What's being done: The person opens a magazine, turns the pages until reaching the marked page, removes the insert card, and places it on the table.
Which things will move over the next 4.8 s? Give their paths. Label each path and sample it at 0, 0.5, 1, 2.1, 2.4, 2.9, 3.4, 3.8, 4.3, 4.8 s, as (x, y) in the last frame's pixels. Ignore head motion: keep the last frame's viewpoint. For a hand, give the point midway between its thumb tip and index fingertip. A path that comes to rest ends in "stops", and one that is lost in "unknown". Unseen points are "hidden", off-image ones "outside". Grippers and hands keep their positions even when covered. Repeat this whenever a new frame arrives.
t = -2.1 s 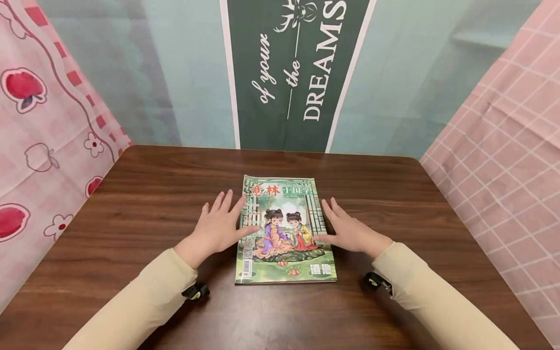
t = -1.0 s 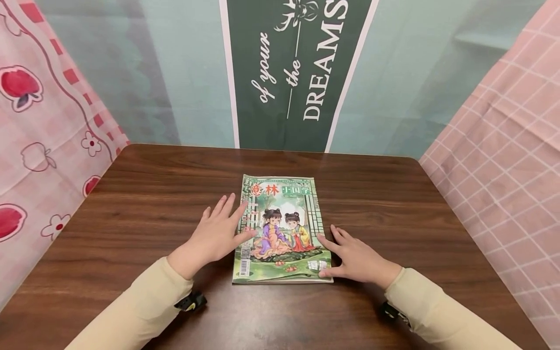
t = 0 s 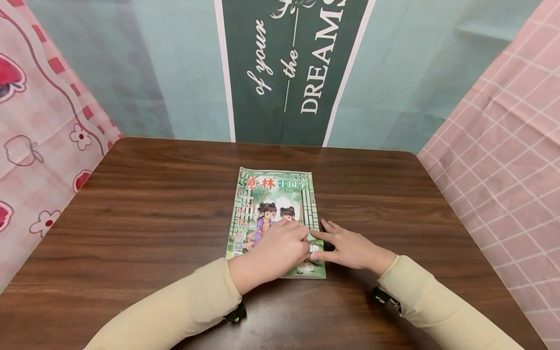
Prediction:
illustrated magazine with green cover: (276, 222) (275, 223) (258, 219) (241, 219) (242, 219) (242, 218) (244, 217) (244, 218) stops
left hand: (311, 254) (292, 235) (190, 240) (294, 245) (320, 239) (291, 227) (199, 226) (153, 260) (152, 265) (202, 249)
right hand: (318, 246) (329, 235) (320, 255) (322, 241) (320, 239) (323, 235) (318, 255) (319, 255) (319, 256) (324, 242)

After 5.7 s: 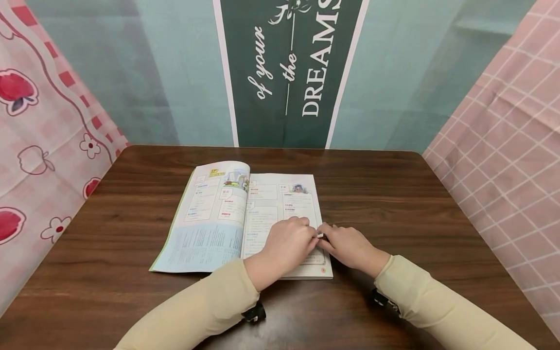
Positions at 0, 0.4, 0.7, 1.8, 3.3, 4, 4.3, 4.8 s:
left hand: (320, 241) (272, 229) (218, 235) (154, 269) (321, 236) (260, 222) (212, 225) (175, 259)
right hand: (323, 240) (325, 241) (323, 253) (322, 243) (323, 240) (324, 236) (322, 244) (321, 255)

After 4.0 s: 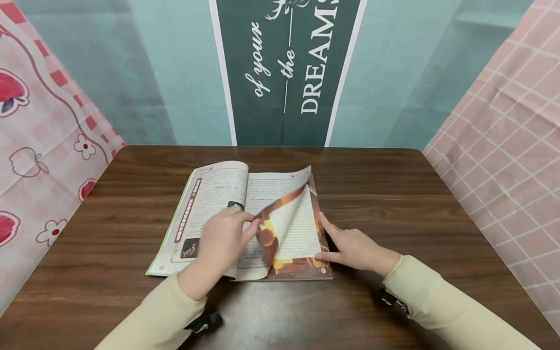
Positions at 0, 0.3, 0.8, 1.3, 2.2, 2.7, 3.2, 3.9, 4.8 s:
left hand: (259, 223) (210, 228) (173, 262) (160, 254) (279, 233) (327, 232) (302, 224) (201, 225) (151, 266)
right hand: (324, 236) (322, 245) (321, 255) (320, 252) (325, 238) (326, 239) (326, 227) (325, 244) (322, 255)

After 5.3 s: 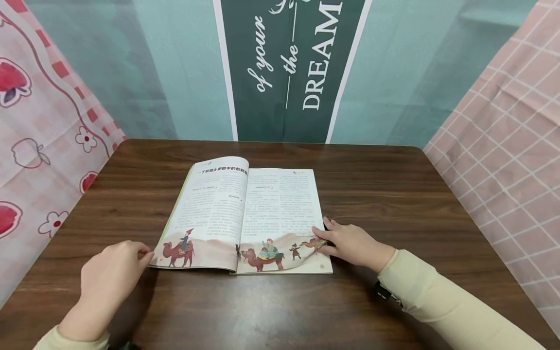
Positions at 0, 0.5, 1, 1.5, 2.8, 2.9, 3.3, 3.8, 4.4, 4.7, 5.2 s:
left hand: (153, 259) (192, 247) (287, 237) (319, 237) (263, 223) (257, 222) (226, 224) (193, 234) (165, 254) (158, 260) (165, 254)

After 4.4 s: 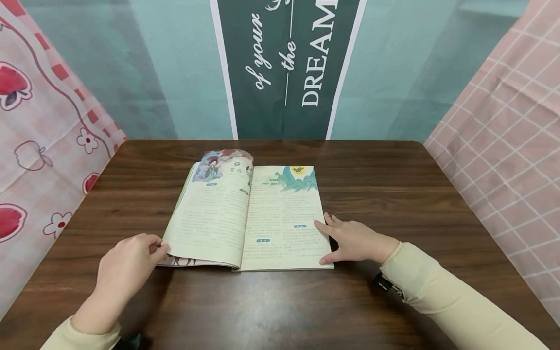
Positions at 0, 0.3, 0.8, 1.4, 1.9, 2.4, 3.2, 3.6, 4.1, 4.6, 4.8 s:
left hand: (167, 252) (161, 258) (167, 252) (218, 236) (265, 232) (303, 221) (316, 220) (300, 216) (278, 215) (246, 221) (226, 222)
right hand: (323, 245) (325, 244) (323, 244) (325, 232) (324, 229) (324, 229) (323, 229) (323, 220) (322, 228) (322, 237) (322, 240)

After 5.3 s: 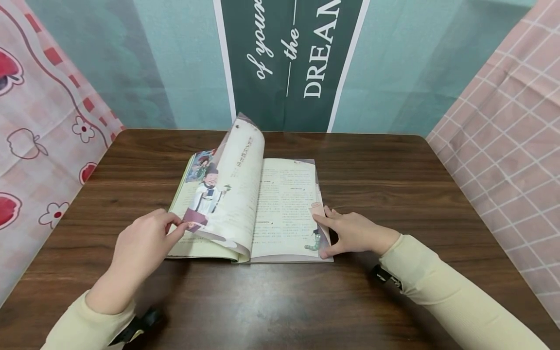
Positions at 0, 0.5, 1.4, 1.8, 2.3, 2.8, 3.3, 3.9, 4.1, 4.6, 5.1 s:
left hand: (186, 230) (165, 246) (183, 236) (227, 232) (278, 221) (303, 215) (322, 220) (268, 216) (233, 220) (177, 236) (159, 243)
right hand: (323, 238) (322, 239) (327, 222) (326, 224) (326, 223) (326, 222) (325, 222) (327, 216) (325, 225) (324, 233) (324, 236)

